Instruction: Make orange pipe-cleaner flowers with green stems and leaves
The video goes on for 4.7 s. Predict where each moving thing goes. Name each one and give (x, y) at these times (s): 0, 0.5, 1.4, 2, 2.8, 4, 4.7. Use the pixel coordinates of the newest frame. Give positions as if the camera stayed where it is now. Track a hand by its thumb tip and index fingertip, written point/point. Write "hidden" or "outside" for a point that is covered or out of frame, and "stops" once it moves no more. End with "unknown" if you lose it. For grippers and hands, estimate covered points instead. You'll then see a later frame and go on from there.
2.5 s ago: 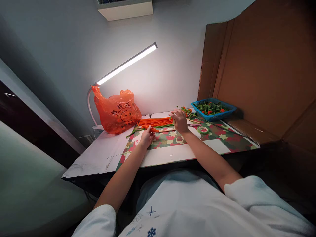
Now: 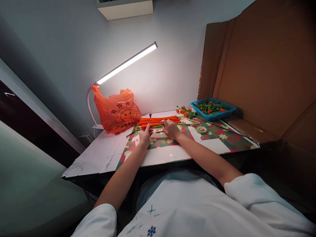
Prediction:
coiled orange pipe cleaner: (148, 128) (147, 127) (148, 128) (148, 128) (147, 128) (142, 128) (158, 132)
green pipe cleaner: (157, 126) (159, 126) (161, 126) (159, 123) (156, 126) (151, 127) (158, 132)
left hand: (151, 122)/(149, 127) (153, 124)/(151, 127) (155, 124)/(153, 127) (147, 122)/(147, 126) (150, 122)/(149, 127) (133, 123)/(138, 127) (152, 125)/(151, 128)
right hand: (164, 126)/(161, 124) (165, 124)/(162, 125) (164, 124)/(162, 126) (167, 123)/(164, 125) (164, 125)/(162, 126) (163, 124)/(171, 128) (166, 119)/(167, 119)

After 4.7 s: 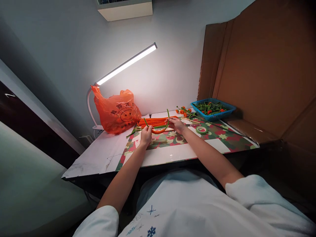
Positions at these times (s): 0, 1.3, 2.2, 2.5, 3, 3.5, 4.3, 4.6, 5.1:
green pipe cleaner: (158, 132) (162, 132) (161, 127) (161, 127) (161, 127) (158, 124) (161, 126) stops
left hand: (152, 125)/(151, 129) (159, 128)/(158, 126) (158, 128)/(157, 128) (157, 128)/(157, 128) (158, 128)/(158, 128) (155, 126)/(154, 126) (158, 129)/(159, 127) stops
right hand: (166, 119)/(167, 119) (163, 122)/(165, 125) (167, 125)/(161, 124) (167, 126)/(160, 125) (166, 127)/(160, 126) (162, 127)/(162, 124) (166, 126)/(161, 126) (166, 125)/(162, 125) (166, 127)/(162, 128)

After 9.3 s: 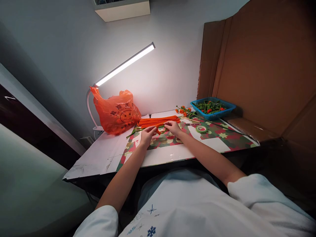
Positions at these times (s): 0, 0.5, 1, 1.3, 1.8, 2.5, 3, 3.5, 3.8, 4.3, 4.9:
coiled orange pipe cleaner: (159, 133) (158, 132) (162, 124) (163, 123) (161, 131) (160, 135) (159, 130) (158, 132) (159, 137) stops
left hand: (157, 127)/(156, 127) (156, 126)/(155, 127) (149, 124)/(148, 126) (149, 124)/(148, 127) (160, 128)/(159, 126) (163, 129)/(160, 135) (164, 133)/(163, 133) (164, 133)/(161, 134) (164, 131)/(162, 136) stops
right hand: (164, 126)/(163, 125) (165, 121)/(166, 123) (169, 119)/(171, 121) (170, 119)/(172, 121) (164, 122)/(164, 124) (162, 121)/(165, 125) (168, 118)/(169, 120) (160, 125)/(163, 127) (163, 121)/(164, 123) (168, 119)/(168, 120) (169, 118)/(170, 119)

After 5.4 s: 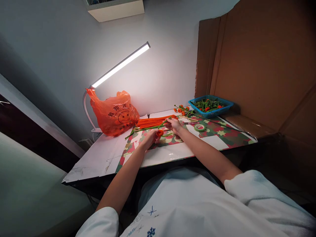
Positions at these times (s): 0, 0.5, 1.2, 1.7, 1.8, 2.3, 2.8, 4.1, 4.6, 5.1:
coiled orange pipe cleaner: (160, 133) (160, 130) (158, 130) (159, 130) (159, 130) (160, 131) (159, 130) (156, 127) (157, 126) (154, 124)
green pipe cleaner: (160, 127) (158, 123) (156, 123) (155, 124) (155, 124) (155, 124) (155, 124) (151, 126) stops
left hand: (160, 130)/(159, 134) (160, 129)/(158, 129) (157, 126)/(158, 129) (158, 129)/(160, 131) (159, 129)/(160, 132) (160, 129)/(160, 133) (158, 128)/(159, 130) (155, 125)/(156, 128) (153, 124)/(152, 127) (149, 122)/(148, 125)
right hand: (166, 119)/(168, 120) (158, 128)/(160, 127) (159, 131)/(161, 129) (160, 130)/(161, 129) (160, 130)/(161, 128) (159, 131)/(161, 129) (160, 130)/(161, 128) (159, 127)/(159, 124) (158, 125)/(161, 124) (159, 122)/(161, 122)

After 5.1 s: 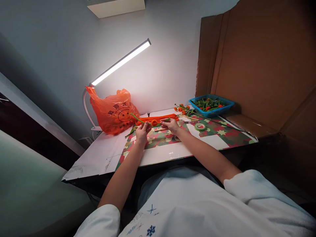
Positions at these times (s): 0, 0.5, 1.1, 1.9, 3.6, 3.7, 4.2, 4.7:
coiled orange pipe cleaner: (154, 122) (158, 129) (157, 132) (157, 132) (153, 125) (154, 124) (155, 125) (158, 126)
left hand: (148, 121)/(148, 124) (156, 125)/(155, 128) (156, 125)/(154, 129) (154, 124)/(152, 128) (150, 124)/(149, 126) (150, 123)/(149, 126) (152, 123)/(152, 125) (157, 125)/(155, 125)
right hand: (159, 121)/(161, 121) (159, 121)/(157, 127) (154, 130)/(156, 133) (153, 130)/(155, 133) (156, 122)/(156, 123) (157, 122)/(156, 123) (158, 122)/(160, 123) (157, 124)/(160, 125)

